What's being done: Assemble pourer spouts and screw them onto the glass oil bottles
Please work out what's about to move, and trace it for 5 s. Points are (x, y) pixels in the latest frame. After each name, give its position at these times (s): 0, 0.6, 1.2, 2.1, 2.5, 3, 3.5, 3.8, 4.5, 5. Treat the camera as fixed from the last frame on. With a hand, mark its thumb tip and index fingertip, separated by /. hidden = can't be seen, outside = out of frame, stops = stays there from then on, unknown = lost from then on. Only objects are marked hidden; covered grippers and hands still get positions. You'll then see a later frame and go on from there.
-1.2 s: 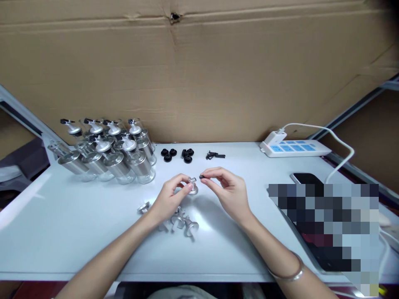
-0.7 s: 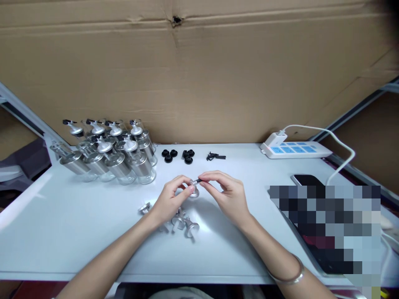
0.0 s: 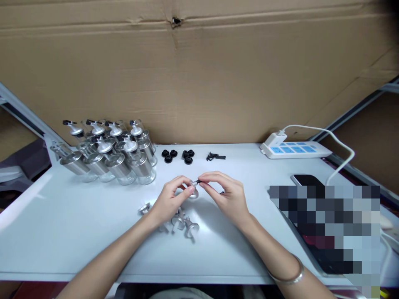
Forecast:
silver metal pourer spout: (194, 191) (194, 192) (194, 192) (197, 195) (197, 193) (200, 186) (199, 187) (199, 186) (202, 184) (203, 183)
black ribbed rubber stopper: (188, 160) (188, 160) (188, 160) (188, 160) (188, 160) (188, 160) (190, 161) (190, 161) (187, 173) (187, 186)
left hand: (194, 187)/(194, 191) (194, 187)/(194, 192) (194, 187)/(194, 193) (198, 190)/(198, 198) (199, 189)/(201, 195) (189, 172)/(194, 170) (185, 161)/(194, 160) (186, 160)/(192, 162) (183, 173)/(191, 171) (184, 186)/(190, 183)
right hand: (202, 183)/(198, 183) (203, 184)/(198, 184) (202, 185)/(197, 187) (197, 188)/(196, 181) (196, 186)/(195, 187) (203, 181)/(201, 181) (202, 182)/(200, 183) (203, 182)/(201, 182) (206, 179)/(203, 179) (206, 177)/(205, 178)

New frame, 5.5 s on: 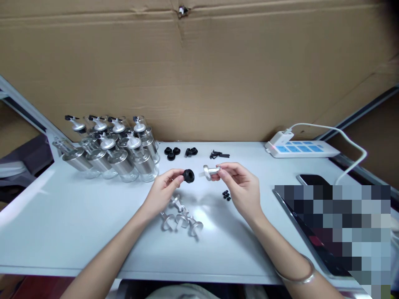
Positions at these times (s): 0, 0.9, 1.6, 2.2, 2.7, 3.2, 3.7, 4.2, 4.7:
silver metal pourer spout: (209, 172) (202, 179) (202, 183) (200, 186) (198, 187) (198, 183) (196, 181) stops
small black spout tip: hidden (215, 179) (214, 184) (212, 187) (210, 188) hidden hidden hidden hidden
black ribbed rubber stopper: (188, 175) (193, 180) (193, 183) (193, 186) (191, 187) (192, 184) (192, 185) (197, 183) (196, 185)
left hand: (183, 176)/(187, 174) (189, 181)/(191, 179) (189, 188)/(194, 180) (190, 191)/(195, 183) (192, 192)/(194, 184) (193, 189)/(193, 182) (194, 190)/(191, 184) (193, 188)/(195, 182) (197, 186)/(194, 182)
right hand: (218, 170)/(217, 170) (205, 183)/(202, 178) (203, 187)/(202, 183) (201, 190)/(199, 186) (199, 190)/(197, 188) (206, 181)/(203, 177) (199, 189)/(196, 183) (201, 182)/(199, 181) (200, 181)/(197, 183)

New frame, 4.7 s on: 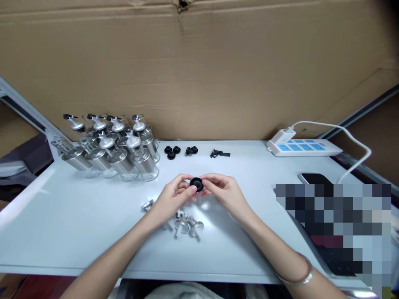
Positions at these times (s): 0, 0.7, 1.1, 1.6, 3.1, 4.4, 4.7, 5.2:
small black spout tip: hidden hidden (193, 172) (186, 178) hidden hidden hidden hidden
left hand: (197, 186)/(194, 181) (194, 189)/(195, 177) (192, 193)/(194, 177) (192, 188)/(193, 174) (192, 182)/(194, 178) (192, 186)/(194, 176) (192, 188)/(194, 176) (192, 193)/(198, 182)
right hand: (200, 181)/(197, 183) (200, 191)/(195, 179) (203, 192)/(195, 179) (206, 185)/(200, 177) (201, 187)/(200, 184) (200, 185)/(194, 181) (202, 187)/(195, 181) (201, 194)/(196, 186)

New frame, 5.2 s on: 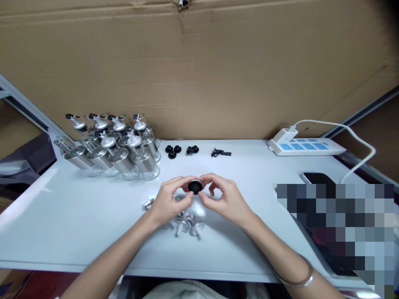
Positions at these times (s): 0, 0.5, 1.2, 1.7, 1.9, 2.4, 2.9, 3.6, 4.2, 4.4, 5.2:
black ribbed rubber stopper: (195, 188) (197, 188) (196, 187) (195, 192) (195, 190) (196, 188) (197, 189) (198, 189) (196, 192) (196, 191) (197, 196)
left hand: (192, 192)/(198, 181) (194, 192)/(201, 182) (192, 194)/(197, 178) (190, 198)/(195, 188) (191, 194)/(196, 183) (193, 192)/(197, 184) (193, 191)/(198, 182) (197, 196)/(199, 179) (195, 194)/(202, 185) (196, 194)/(200, 184) (198, 198)/(203, 190)
right hand: (202, 193)/(197, 185) (203, 194)/(200, 187) (202, 195)/(198, 184) (201, 197)/(196, 188) (200, 193)/(197, 185) (199, 193)/(195, 184) (201, 191)/(198, 183) (201, 186)/(198, 181) (198, 189)/(196, 186) (207, 172)/(204, 175) (191, 153)/(189, 150)

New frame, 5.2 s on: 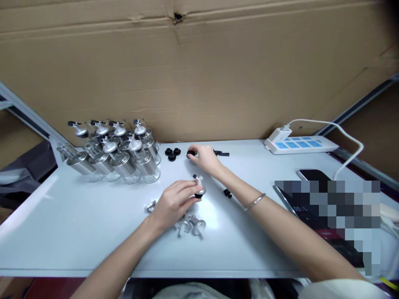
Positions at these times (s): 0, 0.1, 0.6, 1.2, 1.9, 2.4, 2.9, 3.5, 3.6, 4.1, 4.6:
silver metal pourer spout: (199, 188) (200, 188) (200, 188) (204, 179) (202, 185) (203, 186) (206, 191) (203, 188) (202, 187) (204, 190) (202, 187)
small black spout tip: (195, 176) (194, 176) (195, 177) (197, 169) (196, 174) (198, 175) (202, 180) (199, 177) (200, 176) (201, 179) (198, 175)
black ribbed rubber stopper: (198, 196) (198, 196) (199, 198) (204, 188) (201, 194) (202, 195) (204, 200) (203, 198) (201, 197) (204, 199) (202, 196)
black plastic spout lever: (225, 154) (225, 154) (223, 155) (221, 156) (222, 165) (219, 162) (209, 172) (207, 173) (206, 172) (208, 169) (207, 168)
left hand: (199, 198)/(204, 190) (199, 197)/(204, 189) (200, 199)/(205, 190) (204, 191)/(207, 181) (202, 197)/(205, 187) (202, 199)/(207, 188) (204, 204)/(210, 194) (201, 200)/(199, 172) (201, 200)/(199, 172) (202, 201)/(199, 170) (200, 199)/(194, 168)
right hand: (191, 155)/(189, 152) (188, 157)/(187, 155) (225, 152)/(219, 150) (223, 157)/(220, 160) (227, 168)/(221, 168) (218, 166)/(214, 166) (210, 175)/(203, 175) (208, 177)/(204, 177) (209, 177)/(205, 176) (214, 177)/(207, 179) (212, 180)/(205, 175)

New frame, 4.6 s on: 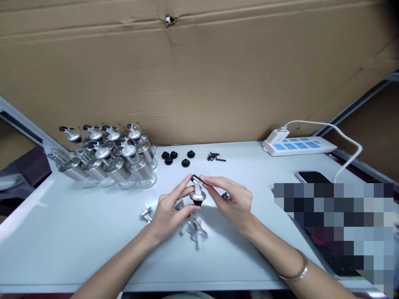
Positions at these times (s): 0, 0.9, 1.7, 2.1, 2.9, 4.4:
silver metal pourer spout: (198, 193) (200, 196) (195, 191) (195, 190) (188, 182) (190, 190)
small black spout tip: (193, 180) (194, 182) (190, 177) (190, 179) (182, 172) (183, 180)
black ribbed rubber stopper: (198, 203) (199, 205) (194, 200) (195, 200) (189, 191) (191, 200)
black plastic spout lever: (198, 178) (198, 177) (197, 176) (195, 179) (189, 173) (190, 180)
left hand: (196, 205)/(190, 173) (197, 208)/(187, 171) (193, 203)/(187, 172) (196, 207)/(189, 174) (192, 196)/(186, 181) (186, 202)/(196, 191)
right hand: (208, 185)/(200, 181) (208, 186)/(205, 181) (192, 212)/(196, 169) (197, 202)/(193, 176) (196, 198)/(191, 183) (192, 200)/(196, 195)

